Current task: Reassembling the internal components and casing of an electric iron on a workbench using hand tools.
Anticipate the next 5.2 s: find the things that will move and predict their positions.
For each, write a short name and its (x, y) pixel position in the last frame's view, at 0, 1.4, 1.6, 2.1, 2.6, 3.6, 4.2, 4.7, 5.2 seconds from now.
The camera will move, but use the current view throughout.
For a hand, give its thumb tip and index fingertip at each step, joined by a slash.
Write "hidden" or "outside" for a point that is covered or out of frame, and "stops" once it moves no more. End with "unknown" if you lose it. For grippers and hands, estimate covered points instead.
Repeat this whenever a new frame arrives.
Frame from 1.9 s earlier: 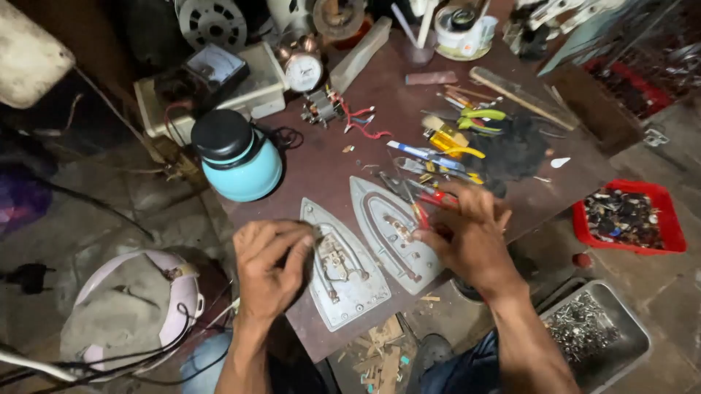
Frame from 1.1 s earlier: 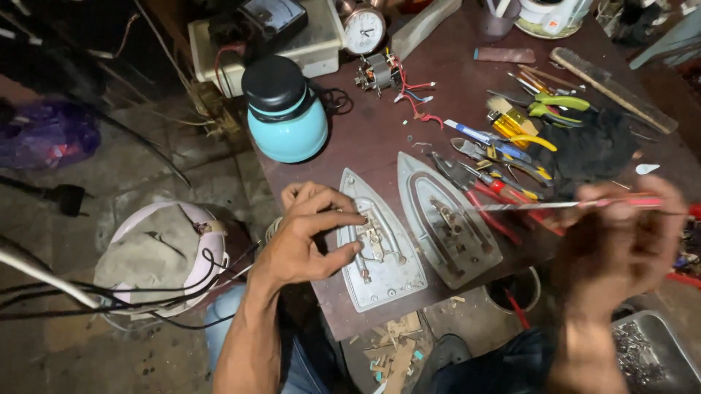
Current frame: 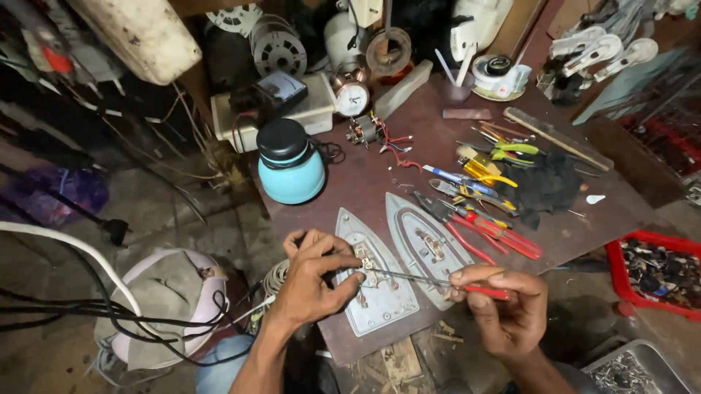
light gray iron soleplate with thermostat: (371, 274) (375, 274) (375, 273) (375, 269) (372, 268) (361, 264) (358, 268) stops
thin screwdriver with small red handle: (438, 282) (447, 274) (454, 263) (467, 257) (469, 262) (443, 266) stops
left hand: (363, 276)/(362, 267) (367, 277)/(364, 268) (367, 278)/(365, 264) (387, 288)/(369, 250) (375, 290)/(370, 250) (349, 274)/(349, 243) (350, 279)/(350, 249) (354, 282)/(357, 251) (356, 284)/(357, 253)
right hand: (480, 298)/(495, 282) (484, 279)/(500, 265) (501, 269)/(519, 257) (513, 265)/(531, 253) (518, 267)/(536, 250) (491, 281)/(508, 267) (494, 277)/(507, 261) (501, 271)/(513, 256) (483, 272)/(505, 256)

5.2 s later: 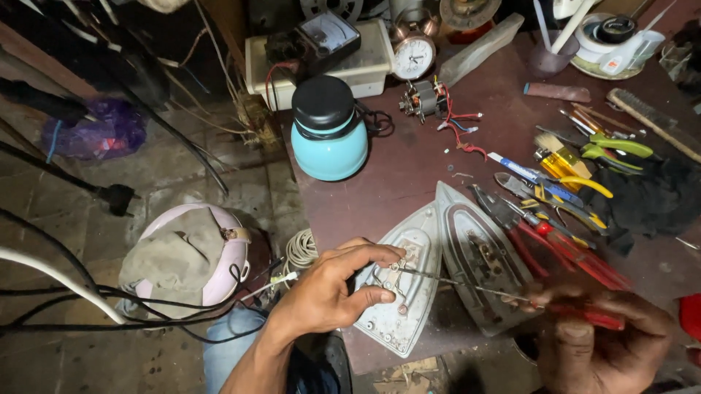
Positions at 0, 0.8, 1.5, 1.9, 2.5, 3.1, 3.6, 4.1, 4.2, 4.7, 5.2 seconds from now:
thin screwdriver with small red handle: (507, 294) (503, 275) (455, 239) (442, 258) (467, 274) (502, 251) (493, 235) (493, 243) (493, 240) (523, 235) (499, 234)
left hand: (393, 295)/(399, 257) (402, 305)/(402, 253) (405, 308)/(404, 253) (405, 308)/(404, 253) (404, 307)/(404, 254) (405, 304)/(408, 253) (403, 304)/(405, 250) (404, 302)/(406, 250) (402, 298)/(404, 250) (385, 279)/(390, 241) (389, 286)/(395, 245)
right hand: (573, 325)/(606, 306) (552, 260)/(578, 225) (457, 225)/(472, 161) (430, 251)/(430, 200) (456, 254)/(483, 219) (540, 223)/(557, 181) (528, 207)/(545, 165) (524, 211)/(544, 183) (526, 209)/(552, 182) (576, 197)/(609, 172) (542, 197)/(563, 172)

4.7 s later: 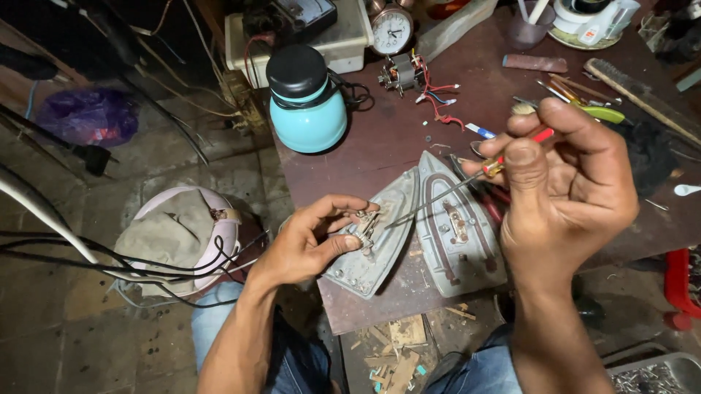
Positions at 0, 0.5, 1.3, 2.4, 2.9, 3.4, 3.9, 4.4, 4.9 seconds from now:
thin screwdriver with small red handle: (471, 178) (452, 181) (546, 159) (516, 179) stops
left hand: (357, 240)/(364, 205) (361, 246)/(367, 208) (364, 255)/(367, 213) (337, 220)/(345, 216) (357, 242)/(364, 229) (362, 252)/(366, 245) (359, 251)/(362, 226) (379, 241)/(382, 233) (368, 220)/(362, 209)
right hand: (518, 139)/(549, 114) (491, 144)/(511, 119) (620, 128)/(642, 135) (530, 205)/(544, 200) (374, 289)/(389, 258) (372, 272)/(384, 274) (456, 233)/(459, 229) (448, 225)/(449, 215) (451, 223)/(456, 223)

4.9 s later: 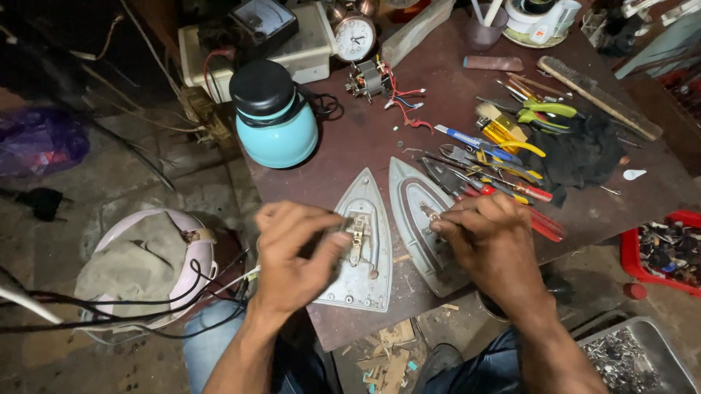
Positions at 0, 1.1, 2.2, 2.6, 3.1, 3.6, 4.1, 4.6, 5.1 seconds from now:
light gray iron soleplate with thermostat: (357, 243) (357, 243) (362, 244) (362, 244) (362, 246) (362, 264) (362, 239) (360, 248) (357, 256)
large screwdriver with long red handle: (528, 216) (512, 206) (459, 201) (412, 197) (374, 205) (353, 184) (359, 177) (362, 184) hidden
left hand: (354, 234)/(346, 224) (293, 205)/(297, 207) (371, 274)/(359, 239) (371, 274)/(357, 244) (371, 275)/(359, 245) (369, 268)/(353, 250) (368, 260)/(357, 243) (363, 260)/(355, 222) (382, 133)/(410, 99)
right hand: (433, 227)/(438, 226) (540, 234)/(543, 222) (518, 182)/(531, 157) (446, 189)/(457, 161) (354, 209)/(377, 161) (344, 165)/(343, 163) (390, 150)/(377, 169) (381, 153)/(366, 171) (371, 151)/(354, 167)

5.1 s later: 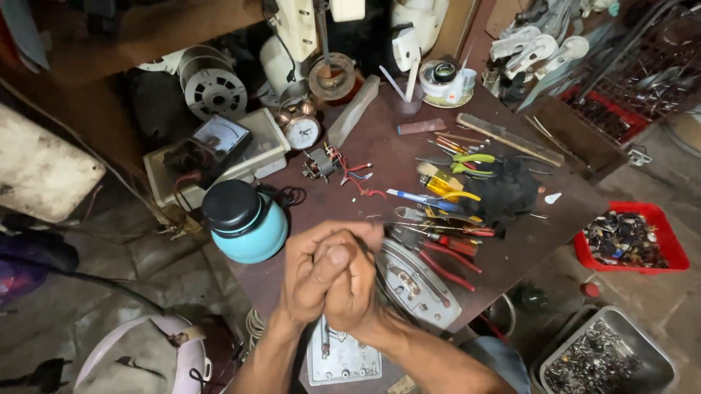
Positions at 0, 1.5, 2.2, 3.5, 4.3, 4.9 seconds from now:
light gray iron soleplate with thermostat: (344, 334) (344, 334) (344, 334) (337, 313) (341, 323) (339, 323)
large screwdriver with long red handle: hidden hidden hidden (324, 304) (379, 258) (483, 212)
left hand: (338, 255)/(356, 210) (310, 244)/(331, 267) (310, 244)/(328, 263) (347, 325)/(338, 327) (330, 357)/(333, 350) (327, 356)/(307, 353)
right hand: (334, 253)/(324, 266) (332, 261)/(327, 278) (329, 254)/(320, 273) (316, 273)/(330, 296) (421, 206)/(404, 197) (539, 196)/(525, 192)

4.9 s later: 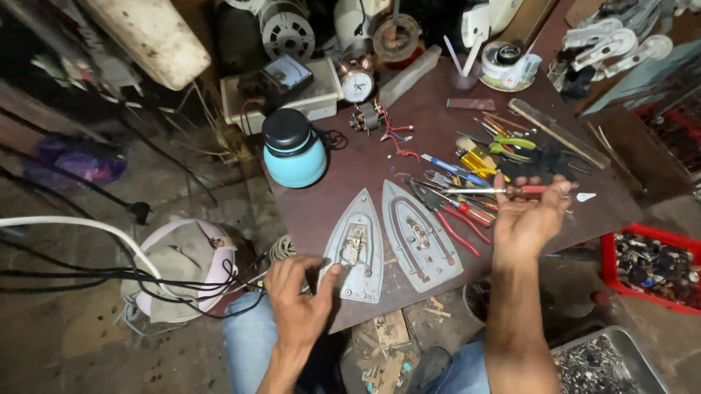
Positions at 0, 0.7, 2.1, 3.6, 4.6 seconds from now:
light gray iron soleplate with thermostat: (355, 247) (359, 246) (355, 231) (354, 233) (359, 229)
large screwdriver with long red handle: (509, 190) (507, 204) (475, 198) (470, 194) (499, 214)
left hand: (339, 270)/(323, 264) (366, 252)/(348, 255) (358, 259)/(345, 257) (373, 264)/(347, 262) (379, 264)/(352, 257)
right hand: (567, 183)/(555, 179) (521, 194)/(527, 198) (487, 211)/(494, 217) (478, 205)/(488, 218) (466, 187)/(448, 178)

